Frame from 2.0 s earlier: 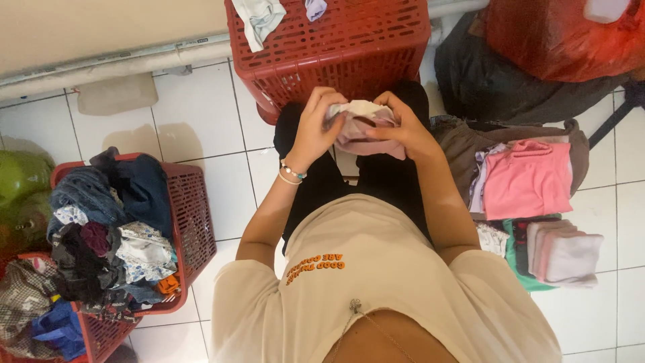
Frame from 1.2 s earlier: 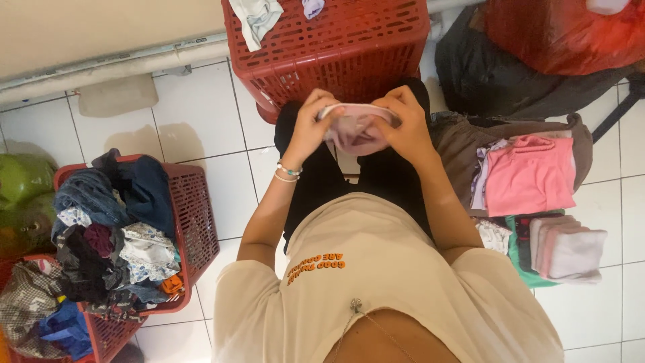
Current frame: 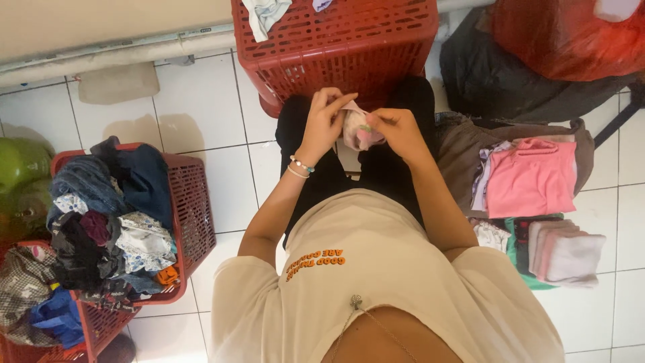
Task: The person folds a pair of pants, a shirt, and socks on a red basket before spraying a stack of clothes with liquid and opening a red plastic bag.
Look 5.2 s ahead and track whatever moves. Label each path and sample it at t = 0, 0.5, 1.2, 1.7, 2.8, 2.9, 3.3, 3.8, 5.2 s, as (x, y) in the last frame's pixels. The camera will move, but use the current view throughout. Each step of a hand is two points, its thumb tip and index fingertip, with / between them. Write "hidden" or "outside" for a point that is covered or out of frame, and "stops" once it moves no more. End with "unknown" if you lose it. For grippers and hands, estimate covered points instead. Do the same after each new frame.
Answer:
pink underwear: (360, 128) (343, 135) (356, 116) (333, 84) (333, 3) (333, 2) (354, 14) (349, 12) (379, 64)
left hand: (341, 113)/(353, 95) (313, 117)/(330, 114) (303, 138)/(305, 131) (294, 79)/(284, 63) (289, 47)/(300, 43) (290, 46)/(301, 40) (357, 24)/(358, 11) (360, 39)/(355, 26) (371, 81)/(371, 72)
right hand: (368, 118)/(366, 126) (398, 100)/(389, 111) (414, 105)/(407, 100) (406, 80)/(412, 71) (392, 33)/(384, 26) (398, 40)/(388, 33) (361, 35)/(383, 15) (355, 44)/(384, 17) (390, 73)/(400, 54)

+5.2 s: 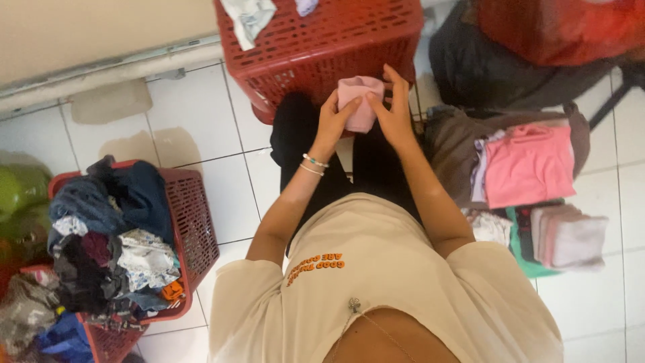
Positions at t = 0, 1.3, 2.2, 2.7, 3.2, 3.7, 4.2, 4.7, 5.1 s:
pink underwear: (360, 101) (539, 266) (473, 239) (473, 239) (473, 239) (473, 239) (473, 239) (473, 239) hidden
white camisole top: (249, 18) (249, 18) (243, 17) (265, 31) (303, 112) (339, 94) (340, 93) (348, 108) (373, 124)
left hand: (358, 100)/(357, 89) (431, 141)/(435, 133) (246, 43)/(247, 37) (260, 61)/(260, 58) (296, 98)/(282, 80) (307, 126)/(302, 106) (253, 96)/(269, 88) (395, 159)/(394, 156) (408, 178)/(420, 170)
right hand: (376, 92)/(385, 72) (513, 272)/(505, 267) (434, 176)/(442, 168) (355, 123)/(353, 118) (325, 92)/(324, 89) (379, 44)/(372, 43) (430, 44)/(431, 24) (350, 99)/(346, 84) (340, 77)/(346, 56)

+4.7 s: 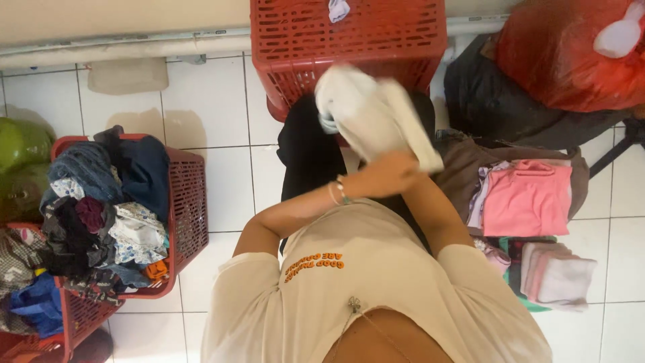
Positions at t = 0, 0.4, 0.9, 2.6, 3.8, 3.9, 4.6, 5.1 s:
white camisole top: (375, 119) (398, 138) (371, 113) (385, 27) outside (373, 16) (351, 32) (352, 26)
left hand: (415, 175)/(413, 172) (428, 194)/(440, 188) (300, 65)/(315, 66) unknown
right hand: (376, 111)/(374, 96) (369, 89)/(379, 69) (442, 135)/(450, 121) (561, 32)/(584, 13) outside (509, 29)/(515, 15) (434, 11)/outside (406, 47)/(417, 43)

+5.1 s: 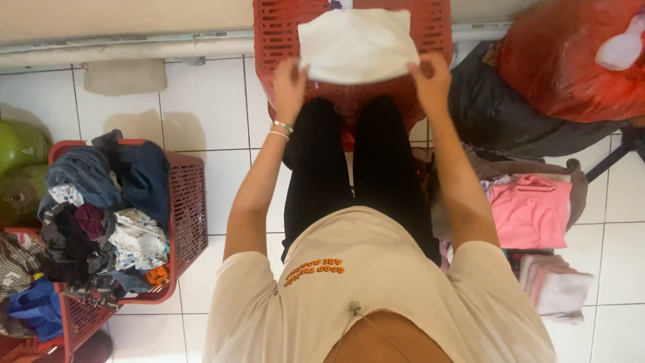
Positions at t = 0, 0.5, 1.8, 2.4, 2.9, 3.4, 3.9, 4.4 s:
white camisole top: (358, 45) (366, 75) (359, 124) (366, 128) (370, 44) (356, 92) (369, 69) (367, 48)
left hand: (309, 65)/(300, 63) (292, 25)/outside (356, 93)/(357, 93) (343, 114)/(337, 97) (332, 43)/(344, 27) (330, 132)/(337, 126) (336, 64)/(342, 44) (322, 69)/(349, 65)
right hand: (411, 63)/(421, 59) (454, 31)/(473, 9) (365, 94)/(368, 89) (380, 113)/(377, 98) (411, 37)/(409, 28) (382, 125)/(380, 121) (399, 66)/(407, 53) (388, 80)/(397, 66)

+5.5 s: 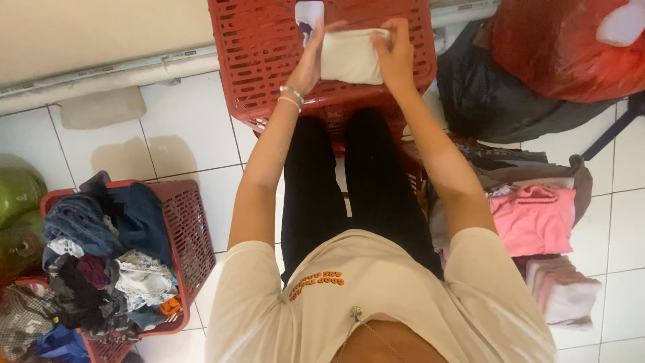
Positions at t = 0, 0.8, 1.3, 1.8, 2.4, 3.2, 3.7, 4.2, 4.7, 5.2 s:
white camisole top: (353, 56) (363, 45) (371, 90) (408, 155) (575, 230) (644, 325) outside outside (631, 298) (631, 298)
white and purple sock: (307, 19) (307, 19) (307, 19) (307, 19) (307, 19) (307, 19) (307, 19) (307, 19) (307, 19) (334, 22)
left hand: (324, 29)/(351, 25) (344, 54)/(333, 31) (359, 91)/(355, 84) (381, 131)/(385, 123) (494, 174)/(494, 156) (464, 158)/(466, 157) (452, 155)/(456, 154) (446, 145)/(450, 144) (369, 67)/(369, 63) (319, 63)/(313, 42)
right hand: (376, 37)/(385, 30) (368, 54)/(378, 30) (379, 95)/(385, 75) (414, 150)/(411, 135) (535, 209)/(536, 196) (618, 321)/outside (616, 298)/(626, 295) (635, 318)/outside (567, 197)/(592, 193) (403, 24)/(413, 6)

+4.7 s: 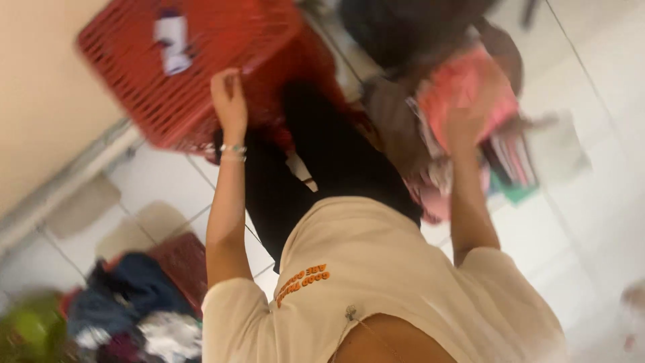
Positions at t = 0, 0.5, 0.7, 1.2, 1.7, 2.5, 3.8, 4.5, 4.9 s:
white underwear with teal trim: outside outside outside (233, 78) (265, 115) (255, 138) (237, 134) (234, 105) (200, 35)
white and purple sock: (172, 42) (184, 65) (159, 83) (57, 86) stops
left hand: (236, 75)/(235, 72) (206, 96)/(189, 82) (189, 111)/(166, 98) (229, 93)/(230, 80) (212, 132)/(248, 124) (241, 148)/(238, 118) (197, 144)/(202, 135) (190, 123)/(172, 100) (180, 83)/(187, 72)
right hand: (464, 78)/(482, 61) (248, 17)/outside outside (255, 62)/(257, 48) (280, 39)/(277, 52) (260, 128)/(262, 112) (282, 109)/(269, 96) (267, 58)/(244, 43) (254, 24)/(237, 29)

